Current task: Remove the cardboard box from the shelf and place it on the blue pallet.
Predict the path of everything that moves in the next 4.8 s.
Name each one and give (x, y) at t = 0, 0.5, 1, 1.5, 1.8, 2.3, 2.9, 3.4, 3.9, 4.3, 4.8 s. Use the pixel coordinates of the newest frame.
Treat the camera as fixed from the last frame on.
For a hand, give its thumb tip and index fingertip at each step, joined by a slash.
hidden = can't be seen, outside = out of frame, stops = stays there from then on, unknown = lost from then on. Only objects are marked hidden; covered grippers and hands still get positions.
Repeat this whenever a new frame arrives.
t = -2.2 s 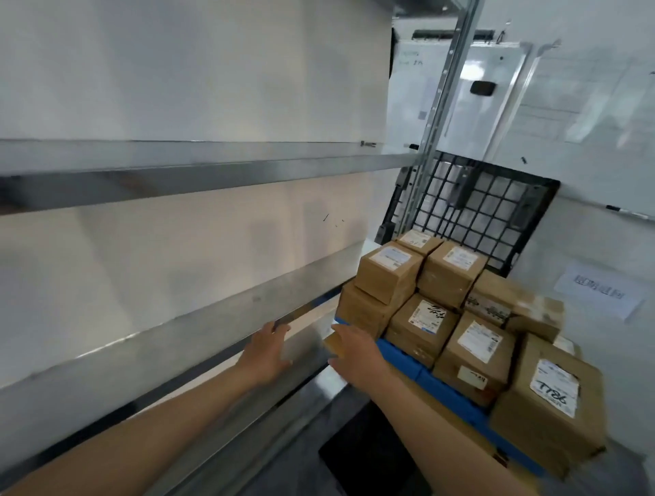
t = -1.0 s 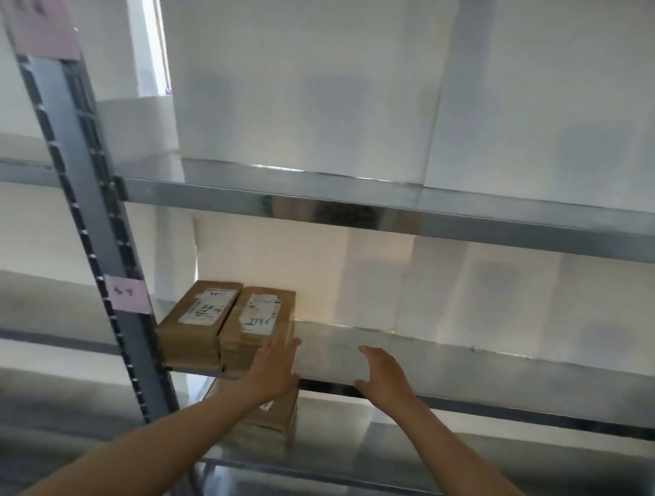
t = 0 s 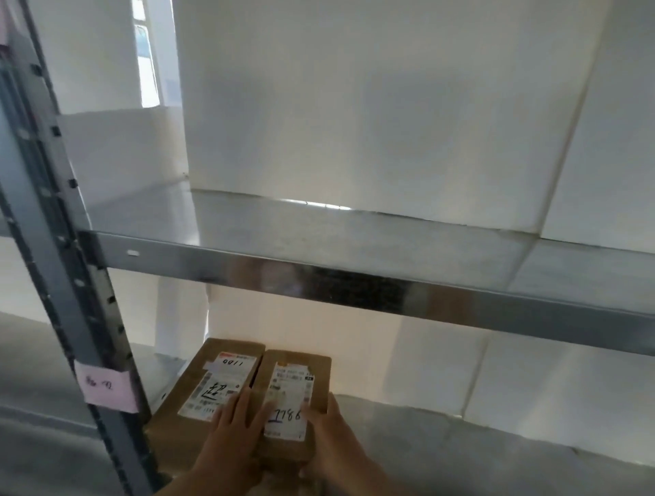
cardboard box with blue-underlined 7786 label: (289, 409) (290, 408) (295, 412) (308, 430) (304, 427) (339, 441) outside outside outside hidden hidden
left hand: (265, 452)/(269, 384) (278, 411)/(277, 403) (273, 469)/(280, 396) (272, 481)/(291, 408) (265, 476)/(283, 405) outside/(323, 421) outside outside outside unknown
right hand: (294, 461)/(302, 394) (295, 417)/(306, 389) (281, 462)/(308, 407) (275, 478)/(314, 420) (273, 487)/(313, 418) outside/(355, 433) outside outside unknown

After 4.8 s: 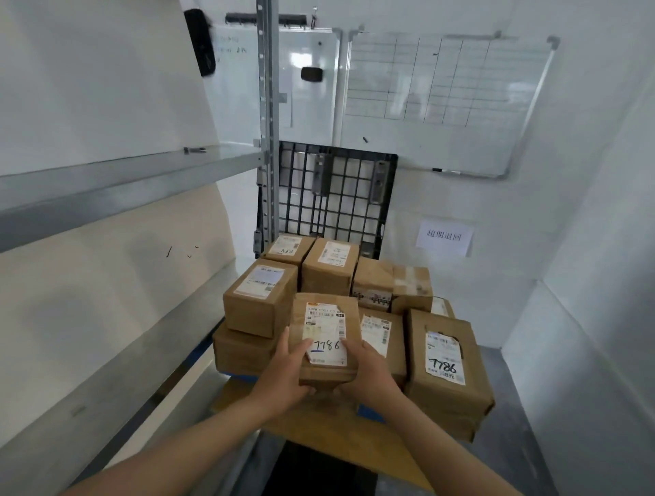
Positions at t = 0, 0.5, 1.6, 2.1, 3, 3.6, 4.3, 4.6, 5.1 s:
cardboard box with blue-underlined 7786 label: (324, 340) (324, 311) (318, 310) (315, 318) stops
left hand: (314, 386)/(309, 330) (310, 339)/(314, 299) (307, 330)/(303, 288) (277, 356)/(262, 320) outside unknown
right hand: (331, 387)/(342, 334) (328, 343)/(340, 305) (325, 331)/(329, 302) (309, 343)/(306, 323) outside unknown

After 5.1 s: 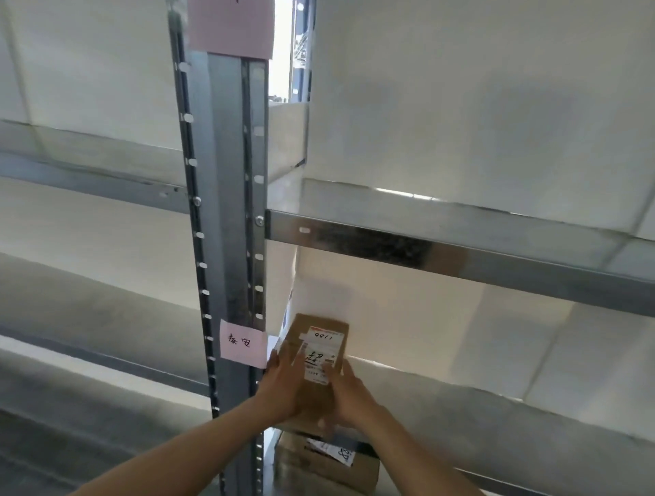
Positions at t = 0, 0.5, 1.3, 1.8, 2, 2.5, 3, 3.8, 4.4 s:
cardboard box with 1186 label: (314, 366) (342, 376) (460, 421) outside outside outside hidden hidden hidden
left hand: (303, 389)/(309, 337) (332, 410)/(331, 357) (454, 473)/(452, 403) outside outside outside unknown
right hand: (312, 384)/(324, 353) (346, 420)/(352, 373) unknown

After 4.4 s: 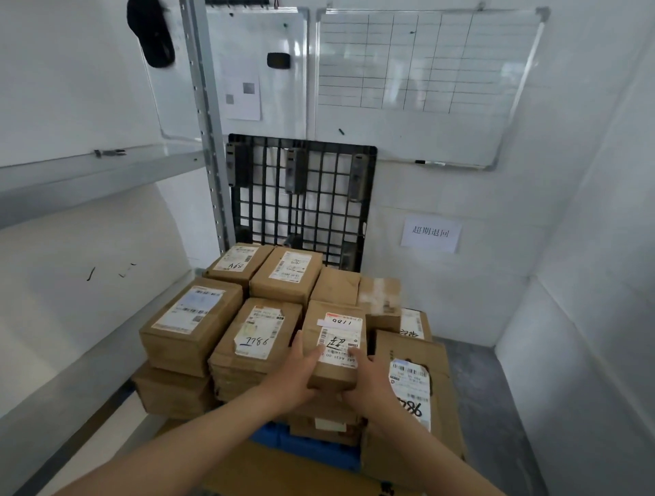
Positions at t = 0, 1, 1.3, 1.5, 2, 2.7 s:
cardboard box with 1186 label: (334, 346) (323, 353) (325, 355) (325, 355) (323, 353) (319, 351)
left hand: (317, 390)/(323, 337) (293, 408)/(309, 334) (310, 390)/(319, 342) (317, 390)/(328, 346) (324, 387)/(334, 347) (267, 367)/(275, 325)
right hand: (337, 388)/(348, 341) (401, 379)/(418, 355) (416, 419)/(432, 393) (413, 418)/(427, 389) (410, 415)/(426, 381) (314, 387)/(312, 343)

